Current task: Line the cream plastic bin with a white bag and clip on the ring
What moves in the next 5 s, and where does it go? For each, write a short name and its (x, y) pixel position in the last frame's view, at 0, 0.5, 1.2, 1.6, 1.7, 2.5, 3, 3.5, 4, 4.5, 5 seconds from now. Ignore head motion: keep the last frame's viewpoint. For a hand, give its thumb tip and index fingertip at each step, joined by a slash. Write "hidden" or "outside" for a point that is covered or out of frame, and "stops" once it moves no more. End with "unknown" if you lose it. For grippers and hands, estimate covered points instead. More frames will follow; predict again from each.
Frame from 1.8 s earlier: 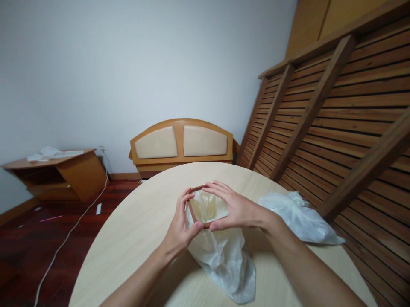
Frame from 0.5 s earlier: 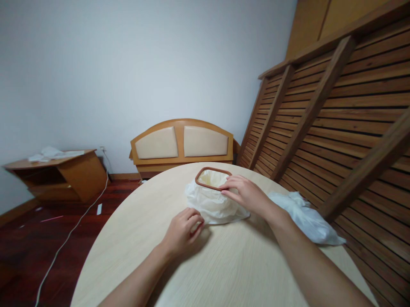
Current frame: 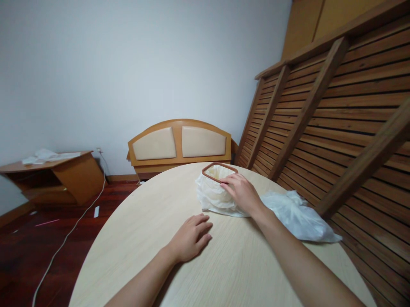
cream plastic bin: (220, 188) (232, 174) (256, 177) (257, 176) (257, 176) (257, 176) (257, 176) (257, 176) (254, 173) (215, 180) (203, 201)
brown plastic ring: (220, 172) (232, 161) (258, 162) (260, 162) (260, 162) (260, 162) (260, 162) (260, 162) (257, 161) (215, 165) (202, 181)
empty white plastic bag: (219, 194) (230, 179) (250, 180) (253, 178) (253, 178) (253, 178) (253, 178) (253, 178) (249, 175) (215, 185) (209, 207)
left hand: (209, 237)/(214, 227) (206, 238)/(212, 227) (207, 238)/(213, 227) (208, 239)/(214, 227) (208, 238)/(213, 224) (210, 232)/(213, 218) (209, 233)/(212, 218) (207, 232)/(211, 219) (206, 230)/(211, 217) (195, 210)/(191, 194) (196, 212)/(183, 192)
right hand: (221, 183)/(219, 181) (229, 166)/(228, 165) (251, 165)/(250, 166) (250, 173)/(249, 165) (246, 180)/(244, 170) (224, 232)/(221, 215) (223, 231)/(219, 214) (233, 201)/(229, 195) (250, 166)/(250, 166) (217, 178)/(216, 178) (203, 199)/(204, 199)

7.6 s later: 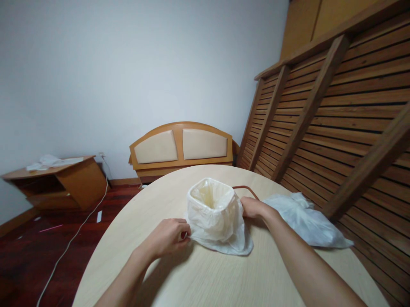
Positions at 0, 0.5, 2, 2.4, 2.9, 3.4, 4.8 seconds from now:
empty white plastic bag: (218, 219) (215, 206) (182, 219) (174, 200) (160, 203) (160, 203) (149, 213)
filled white plastic bag: (306, 221) (306, 221) (306, 221) (306, 221) (306, 221) (284, 226) (222, 274)
left hand: (185, 239)/(187, 243) (183, 221)/(188, 220) (167, 204)/(176, 199) (161, 204)/(151, 191) (157, 204)/(155, 206) (161, 208)/(156, 197) (208, 241)/(210, 244)
right hand: (239, 218)/(239, 217) (238, 188)/(242, 194) (199, 211)/(189, 193) (192, 220)/(179, 204) (258, 179)/(259, 174) (272, 211)/(273, 205) (217, 239)/(206, 229)

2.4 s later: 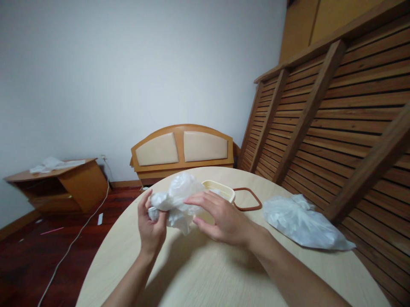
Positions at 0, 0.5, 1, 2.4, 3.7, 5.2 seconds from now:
empty white plastic bag: (177, 201) (163, 204) (163, 205) (155, 214) stops
filled white plastic bag: (303, 223) (303, 223) (284, 226) (224, 270) (204, 267) (198, 270)
left hand: (164, 205)/(155, 193) (160, 206)/(158, 208) (164, 209)/(158, 198) (210, 241)/(213, 244) (195, 222)/(190, 233) (189, 220)/(186, 228)
right hand: (195, 220)/(182, 205) (258, 181)/(259, 176) (272, 213)/(273, 207) (219, 238)/(209, 229) (201, 229)/(205, 229) (201, 233)/(205, 231)

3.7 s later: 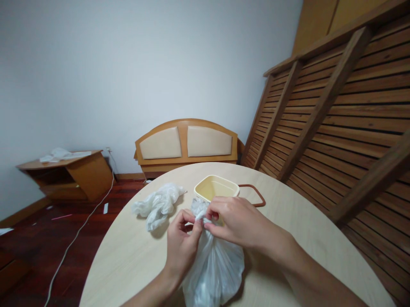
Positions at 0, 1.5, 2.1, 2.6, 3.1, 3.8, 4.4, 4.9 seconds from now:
filled white plastic bag: (214, 262) (208, 264) (208, 264) (204, 265) (206, 269) (204, 273) (215, 275) (222, 268)
left hand: (202, 215)/(196, 227) (194, 213)/(191, 221) (194, 211)/(190, 220) (199, 213)/(198, 212) (199, 219)/(200, 220) (198, 223)/(205, 227) (211, 265)/(226, 250) (222, 247)/(220, 232)
right hand: (208, 223)/(211, 223) (208, 227)/(212, 225) (210, 223)/(211, 224) (231, 218)/(223, 222) (210, 240)/(218, 238) (244, 243)/(228, 247) (242, 250)/(235, 236) (261, 234)/(245, 229)

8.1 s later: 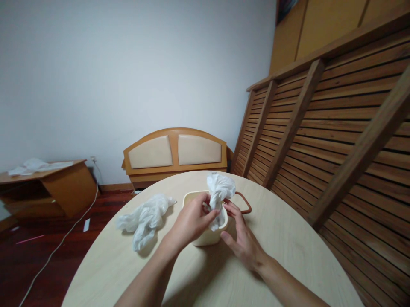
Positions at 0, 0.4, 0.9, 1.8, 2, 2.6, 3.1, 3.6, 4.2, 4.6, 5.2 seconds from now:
filled white plastic bag: (218, 198) (199, 189) (195, 184) (209, 187) (206, 188) (201, 192) (198, 194) (199, 190) (201, 185) (213, 192) (220, 237)
left hand: (218, 212)/(217, 205) (209, 200)/(212, 200) (194, 181)/(188, 178) (204, 198)/(202, 192) (201, 187)/(197, 188) (202, 186)/(194, 191) (188, 184)/(180, 180) (200, 185)/(191, 186) (195, 183)/(185, 170) (185, 186)/(194, 196) (213, 221)/(208, 197)
right hand: (221, 231)/(224, 204) (206, 188)/(206, 181) (208, 182)/(208, 178) (220, 172)/(220, 164) (220, 174)/(223, 162) (201, 189)/(206, 194) (206, 187)/(215, 189) (207, 194)/(201, 188) (211, 180)/(214, 167) (230, 169)/(221, 169) (223, 208)/(224, 197)

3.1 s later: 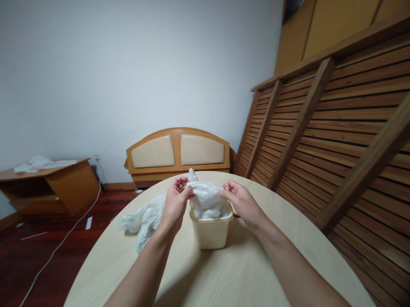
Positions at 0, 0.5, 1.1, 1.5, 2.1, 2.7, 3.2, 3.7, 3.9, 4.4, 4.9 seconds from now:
filled white plastic bag: (208, 197) (209, 192) (211, 187) (226, 196) (236, 247) (217, 195) (213, 199) (215, 201) (216, 208) (217, 220) (217, 220)
left hand: (198, 186)/(188, 181) (211, 188)/(200, 188) (206, 186)/(194, 170) (196, 189)/(204, 199) (227, 228)/(219, 201) (192, 189)/(185, 188) (192, 207)/(190, 196) (200, 200)/(198, 198) (193, 223)/(190, 222) (195, 206)/(188, 210) (189, 228)/(186, 216)
right hand: (217, 190)/(226, 192) (218, 197)/(211, 190) (223, 183)/(225, 168) (246, 171)/(234, 171) (239, 214)/(238, 201) (243, 185)/(240, 182) (234, 203)/(230, 206) (233, 208)/(231, 205) (245, 234)/(237, 229) (236, 214)/(248, 218) (229, 196)/(231, 199)

